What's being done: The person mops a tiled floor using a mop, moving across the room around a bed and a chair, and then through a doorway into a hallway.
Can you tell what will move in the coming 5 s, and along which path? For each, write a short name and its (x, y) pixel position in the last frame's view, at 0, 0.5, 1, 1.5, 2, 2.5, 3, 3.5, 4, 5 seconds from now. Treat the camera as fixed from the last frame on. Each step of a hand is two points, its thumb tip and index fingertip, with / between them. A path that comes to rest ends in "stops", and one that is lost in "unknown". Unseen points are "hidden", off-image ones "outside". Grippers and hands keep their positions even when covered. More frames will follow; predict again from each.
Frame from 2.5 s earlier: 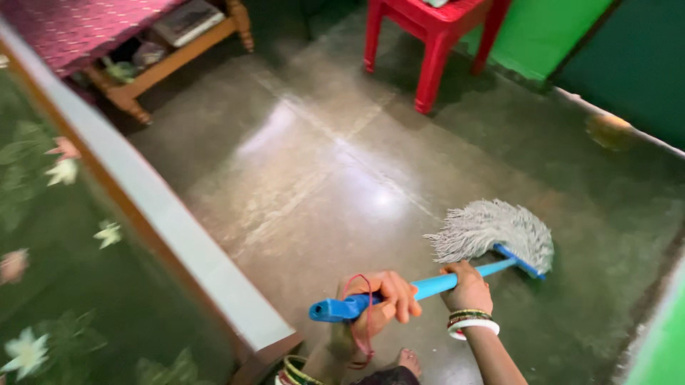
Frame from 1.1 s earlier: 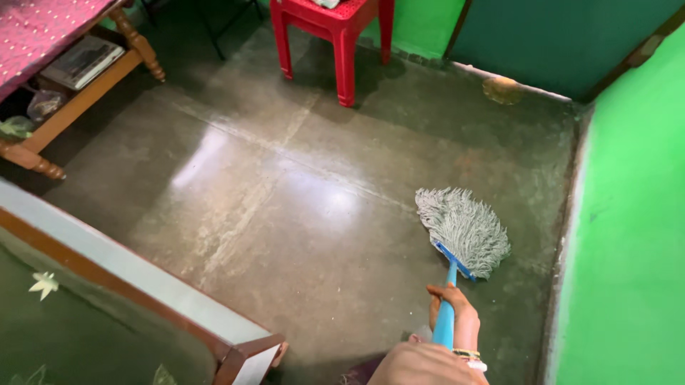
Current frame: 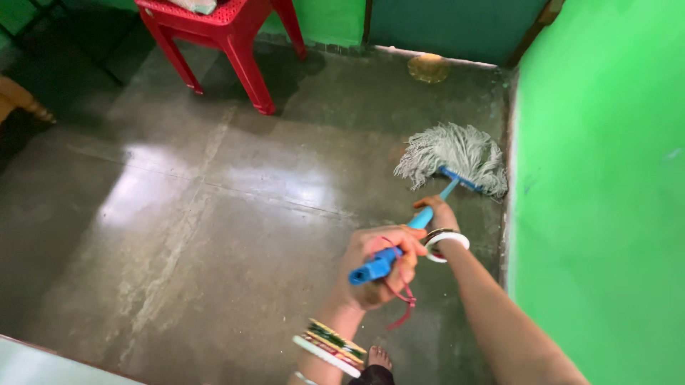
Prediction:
string mop with blue handle: (444, 194) (390, 353) (379, 356) (391, 267) (380, 268) outside outside outside outside outside
left hand: (414, 265)/(405, 264) outside outside (248, 271)/(260, 294) (286, 371)/(293, 383) outside outside outside outside outside
right hand: (425, 201)/(418, 206) (364, 338)/(364, 316) (355, 304)/(359, 295) (374, 262)/(366, 249) (364, 270)/(363, 260) outside outside outside/(385, 375) outside outside

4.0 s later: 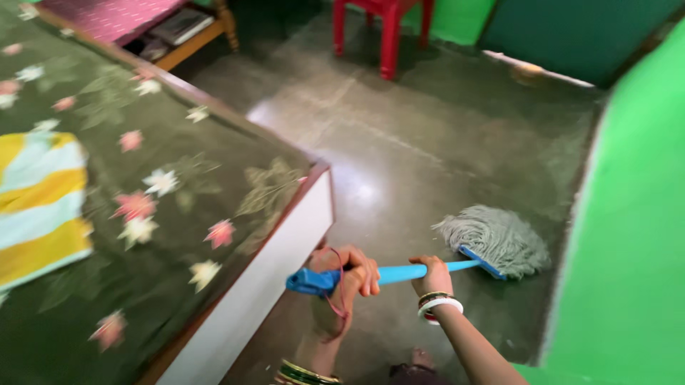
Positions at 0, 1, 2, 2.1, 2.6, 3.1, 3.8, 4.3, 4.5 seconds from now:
string mop with blue handle: (444, 267) (422, 252) (450, 311) (449, 313) (415, 253) (342, 199) (345, 331) (378, 272) (410, 242)
left hand: (361, 267)/(357, 283) (355, 292)/(353, 301) (349, 276)/(356, 278) (371, 288)/(377, 293) (345, 224)/(346, 238) (296, 211)/(304, 220) outside (344, 343)/(336, 337) (408, 315)/(399, 310)
right hand: (415, 274)/(412, 260) (405, 270)/(402, 264) (427, 305)/(428, 294) (435, 304)/(442, 291) (405, 253)/(405, 243) (325, 208)/(327, 204) (342, 333)/(336, 317) (378, 276)/(372, 266) (405, 257)/(400, 251)

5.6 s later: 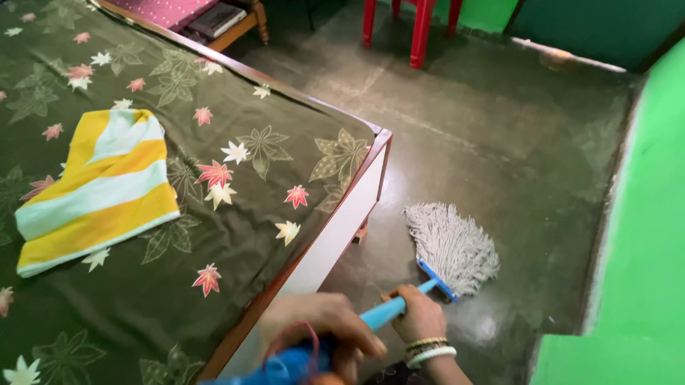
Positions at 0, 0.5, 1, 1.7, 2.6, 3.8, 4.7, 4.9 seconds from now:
string mop with blue handle: (412, 295) (431, 283) (483, 221) (442, 301) (497, 233) (459, 333) (452, 269) (435, 286)
left hand: (349, 348)/(364, 343) (430, 303)/(416, 312) (471, 266)/(471, 268) (369, 337)/(365, 343) (454, 262)/(447, 267) outside (428, 351)/(438, 348) outside
right hand: (388, 305)/(389, 298) (413, 289)/(410, 277) (465, 243)/(461, 236) (419, 313)/(414, 295) (480, 259)/(476, 253) (446, 298)/(440, 297) (444, 255)/(439, 254) (434, 269)/(429, 267)

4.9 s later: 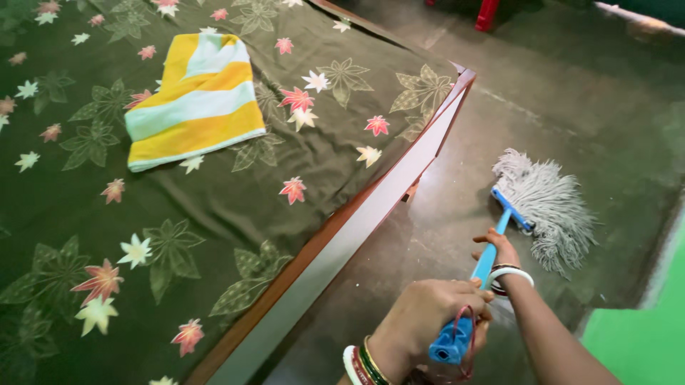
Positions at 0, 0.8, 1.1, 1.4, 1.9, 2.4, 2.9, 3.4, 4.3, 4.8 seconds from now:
string mop with blue handle: (496, 241) (399, 283) (427, 236) (439, 198) (432, 243) outside (482, 333) (510, 296) outside (476, 312)
left hand: (485, 326)/(480, 321) outside (421, 333)/(414, 331) (427, 242)/(432, 224) (413, 346)/(409, 336) outside outside outside outside outside
right hand: (486, 233)/(480, 232) (413, 260)/(409, 255) (432, 233)/(428, 229) (439, 194)/(435, 203) (436, 232)/(429, 236) (405, 353)/(412, 345) (485, 314)/(484, 307) (500, 272)/(491, 275) outside/(411, 381) (479, 298)/(475, 290)

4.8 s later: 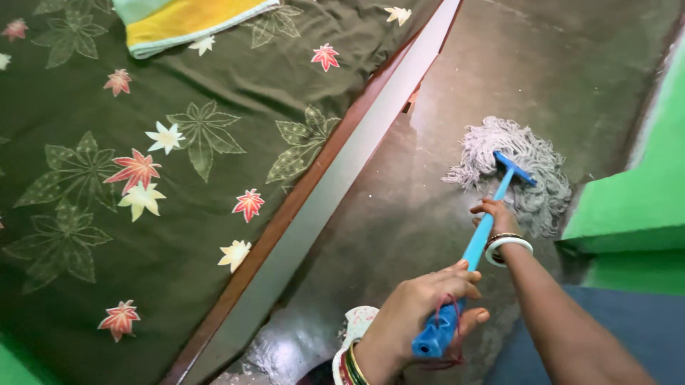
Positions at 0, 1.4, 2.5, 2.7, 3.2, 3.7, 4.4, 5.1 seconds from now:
string mop with blue handle: (490, 214) (347, 319) outside outside outside (432, 239) outside outside
left hand: (483, 321)/(472, 299) outside outside unknown
right hand: (481, 213)/(476, 207) (356, 303)/(345, 292) (326, 349)/(323, 330) outside outside/(339, 380) (439, 242)/(430, 228) outside (464, 351)/(462, 344)

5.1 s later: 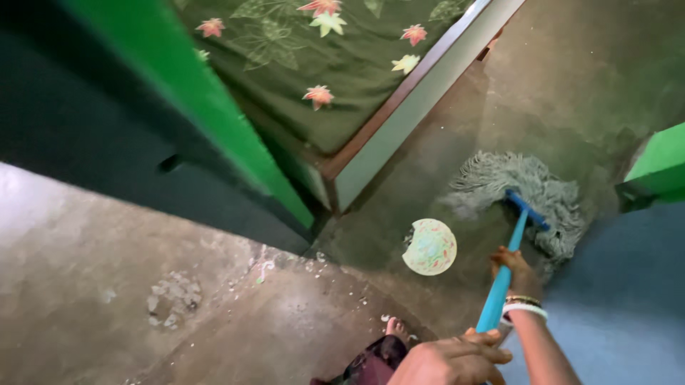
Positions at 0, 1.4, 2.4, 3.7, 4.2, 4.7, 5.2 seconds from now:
string mop with blue handle: (508, 262) (361, 367) (361, 251) (330, 328) (373, 274) outside outside
left hand: (479, 379)/(489, 378) outside outside outside outside/(334, 381) outside outside
right hand: (494, 261)/(493, 256) (373, 315)/(374, 305) (367, 240)/(367, 233) (361, 281)/(360, 273) (391, 249)/(394, 241) (231, 376)/(240, 373) outside

